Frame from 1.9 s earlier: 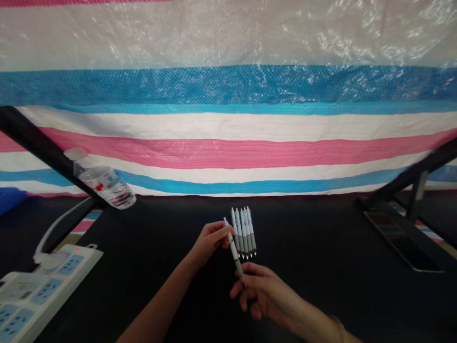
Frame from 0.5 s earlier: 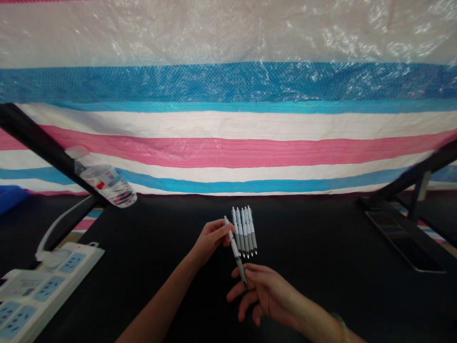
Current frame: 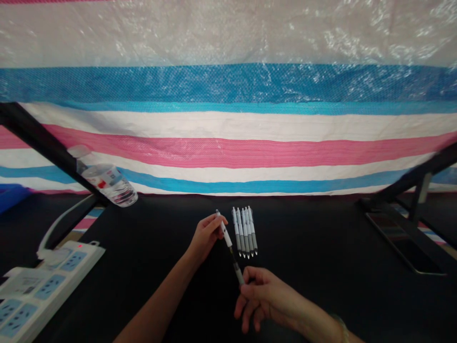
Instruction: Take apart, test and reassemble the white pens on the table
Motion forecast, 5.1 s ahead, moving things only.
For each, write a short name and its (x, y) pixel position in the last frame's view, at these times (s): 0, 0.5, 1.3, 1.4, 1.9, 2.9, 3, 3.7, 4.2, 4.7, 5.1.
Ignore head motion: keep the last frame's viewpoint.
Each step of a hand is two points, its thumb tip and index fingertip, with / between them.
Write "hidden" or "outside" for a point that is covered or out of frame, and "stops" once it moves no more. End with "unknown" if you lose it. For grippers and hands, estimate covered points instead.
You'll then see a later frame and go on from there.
left hand: (223, 216)/(226, 224) (217, 212)/(220, 219) (233, 230)/(233, 235) (233, 230)/(233, 236) (231, 228)/(233, 234) (230, 226)/(232, 231) (230, 226)/(232, 231) (229, 227)/(232, 233) (230, 228)/(234, 230) (236, 230)/(232, 211) (236, 228)/(231, 212)
right hand: (239, 287)/(244, 283) (240, 290)/(244, 284) (241, 278)/(247, 279) (242, 277)/(247, 279) (244, 270)/(237, 280) (245, 265)/(238, 284) (244, 266)/(239, 280) (247, 262)/(245, 287) (247, 259)/(244, 281) (243, 262)/(238, 275) (242, 265)/(240, 276)

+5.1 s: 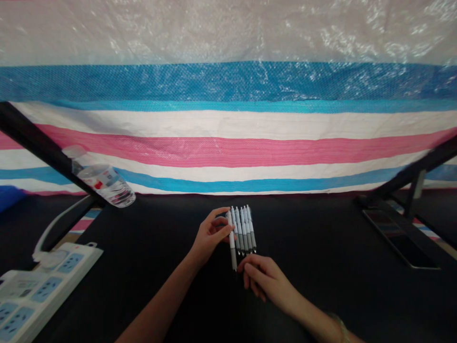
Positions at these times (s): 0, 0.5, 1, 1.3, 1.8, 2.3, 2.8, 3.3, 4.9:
white pen with grey grip: (232, 241) (231, 239) (231, 239) (230, 237) (229, 237) (230, 231) (223, 232) (232, 234) (232, 234)
left hand: (234, 227)/(230, 211) (232, 224)/(226, 209) (232, 225)/(227, 210) (230, 222)/(224, 206) (229, 221)/(223, 208) (226, 220)/(219, 204) (222, 221)/(222, 211) (224, 229)/(230, 225) (227, 229)/(233, 227)
right hand: (241, 263)/(239, 275) (240, 265)/(238, 275) (240, 266)/(238, 275) (240, 266)/(238, 275) (241, 267)/(238, 274) (240, 268)/(238, 275) (254, 244)/(252, 252) (269, 223)/(266, 228) (378, 236)/(404, 234)

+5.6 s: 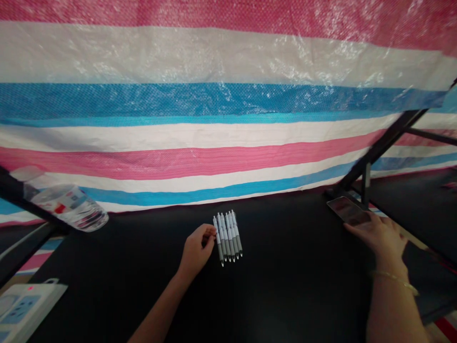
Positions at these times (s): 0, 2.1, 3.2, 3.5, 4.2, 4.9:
left hand: (212, 237)/(217, 234) (212, 238)/(217, 234) (226, 266)/(231, 244) (227, 260)/(232, 242) (213, 243)/(227, 240) (218, 240)/(218, 222)

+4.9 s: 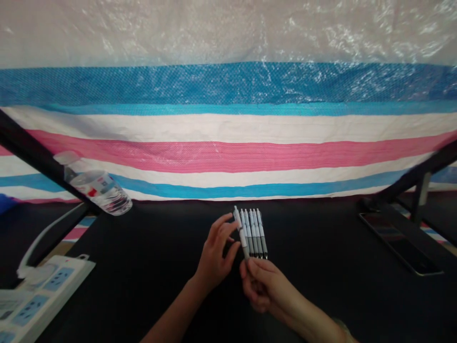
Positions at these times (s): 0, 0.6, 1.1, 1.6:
white pen with grey grip: (242, 236) (239, 246) (240, 245) (237, 249)
left hand: (236, 242)/(238, 223) (240, 235)/(241, 231) (241, 234)/(241, 231) (236, 231)/(237, 226)
right hand: (247, 259)/(244, 276) (243, 271)/(247, 291) (245, 266)/(245, 289) (243, 269)/(237, 282)

